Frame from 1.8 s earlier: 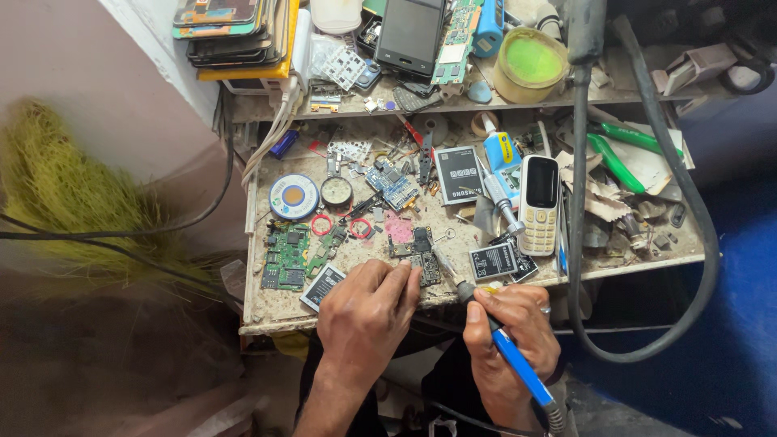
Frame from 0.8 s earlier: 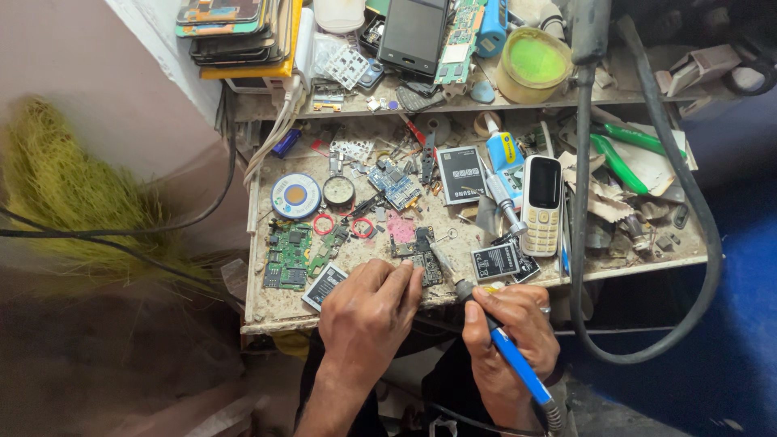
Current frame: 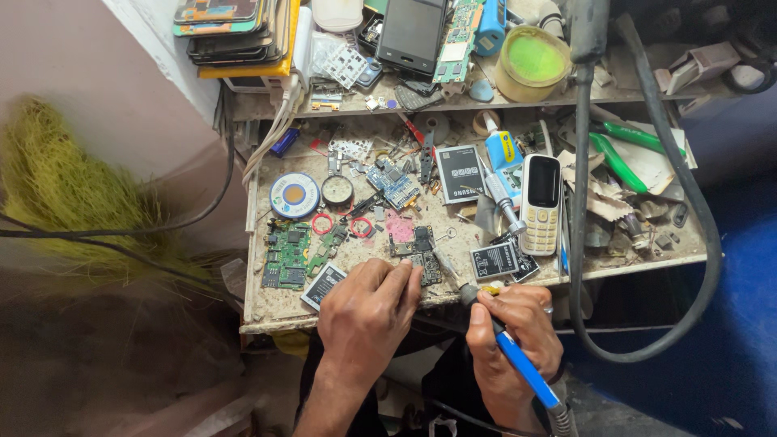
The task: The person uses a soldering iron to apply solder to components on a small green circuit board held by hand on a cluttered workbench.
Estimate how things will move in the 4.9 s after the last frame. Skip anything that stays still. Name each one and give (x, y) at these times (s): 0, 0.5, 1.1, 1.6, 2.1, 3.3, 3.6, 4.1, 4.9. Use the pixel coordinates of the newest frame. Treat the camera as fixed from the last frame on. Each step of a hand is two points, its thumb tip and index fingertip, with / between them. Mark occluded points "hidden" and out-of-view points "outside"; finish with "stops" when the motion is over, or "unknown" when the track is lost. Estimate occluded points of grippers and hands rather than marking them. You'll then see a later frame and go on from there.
blue-handled soldering iron: (504, 341) (506, 341) (508, 336) (511, 342) (522, 341) (496, 337) stops
right hand: (473, 303)/(481, 295) (478, 304)/(486, 297) (480, 302)/(486, 293) (486, 305)/(491, 301) (491, 304)/(499, 297) (464, 305)/(472, 294) stops

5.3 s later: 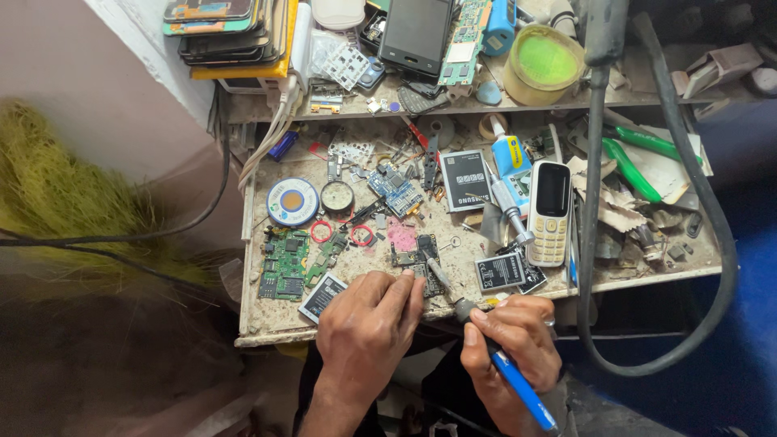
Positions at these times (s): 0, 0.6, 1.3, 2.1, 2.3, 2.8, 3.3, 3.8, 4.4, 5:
blue-handled soldering iron: (499, 359) (500, 359) (501, 360) (499, 357) (494, 358) (496, 357) (495, 356) (499, 357) (479, 367) (486, 363)
right hand: (468, 323)/(477, 313) (469, 322)/(478, 314) (470, 322)/(478, 314) (468, 321)/(476, 313) (465, 321)/(474, 312) (464, 322)/(472, 312) (464, 323)/(471, 313) (469, 321)/(477, 313) (454, 325)/(461, 320) (458, 323)/(466, 313)

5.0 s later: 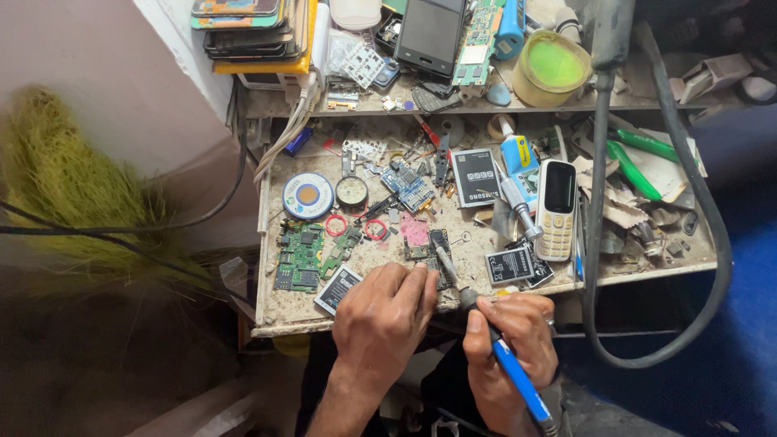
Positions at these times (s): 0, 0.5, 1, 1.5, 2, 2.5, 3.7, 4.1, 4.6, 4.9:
right hand: (471, 312)/(479, 302) (474, 311)/(482, 302) (481, 311)/(488, 302) (476, 312)/(484, 306) (473, 315)/(482, 310) (470, 315)/(479, 310) (471, 315)/(479, 311) (470, 315)/(477, 309) (477, 315)/(486, 311) (489, 310)/(496, 304)

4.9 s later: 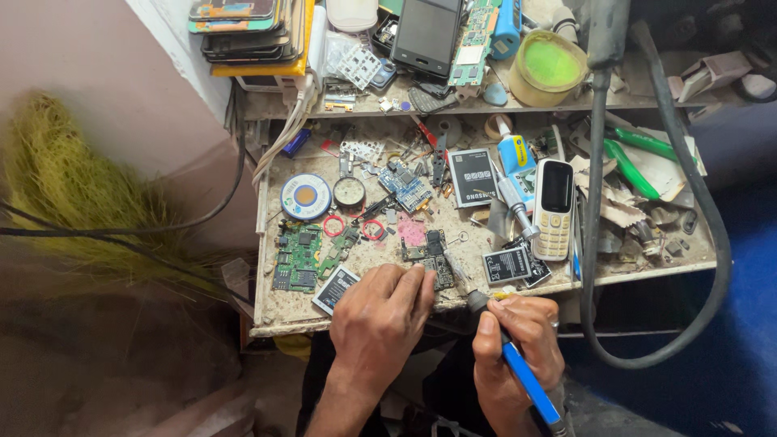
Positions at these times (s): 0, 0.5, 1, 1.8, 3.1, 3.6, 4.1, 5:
blue-handled soldering iron: (510, 353) (504, 353) (500, 351) (498, 352) (494, 353) (491, 353) (492, 355) (554, 353)
left hand: (433, 274)/(421, 270) (431, 275)/(421, 272) (431, 274)/(421, 271) (430, 275)/(421, 269) (429, 273)/(420, 270) (429, 274)/(420, 269) (429, 274)/(420, 268) (442, 275)/(407, 245)
right hand: (487, 311)/(494, 305) (478, 312)/(484, 308) (474, 314)/(482, 309) (471, 314)/(480, 309) (468, 315)/(477, 309) (464, 316)/(472, 311) (463, 318)/(472, 311) (524, 318)/(536, 301)

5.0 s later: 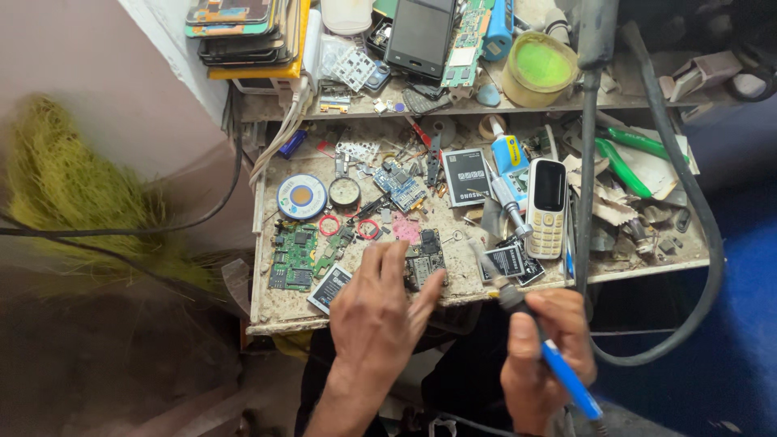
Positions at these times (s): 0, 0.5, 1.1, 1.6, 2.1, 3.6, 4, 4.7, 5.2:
blue-handled soldering iron: (549, 352) (581, 322) (535, 332) (542, 330) (548, 332) (527, 324) stops
left hand: (439, 274)/(404, 244) (411, 280)/(398, 223) (411, 277)/(387, 227) (409, 285)/(410, 245) (410, 283)/(417, 255) (417, 275)/(397, 237) stops
right hand: (520, 317)/(531, 300) (557, 313)/(559, 284) (497, 306)/(505, 291) (505, 301)/(509, 291) (512, 299)/(517, 292) (488, 294)/(496, 284) stops

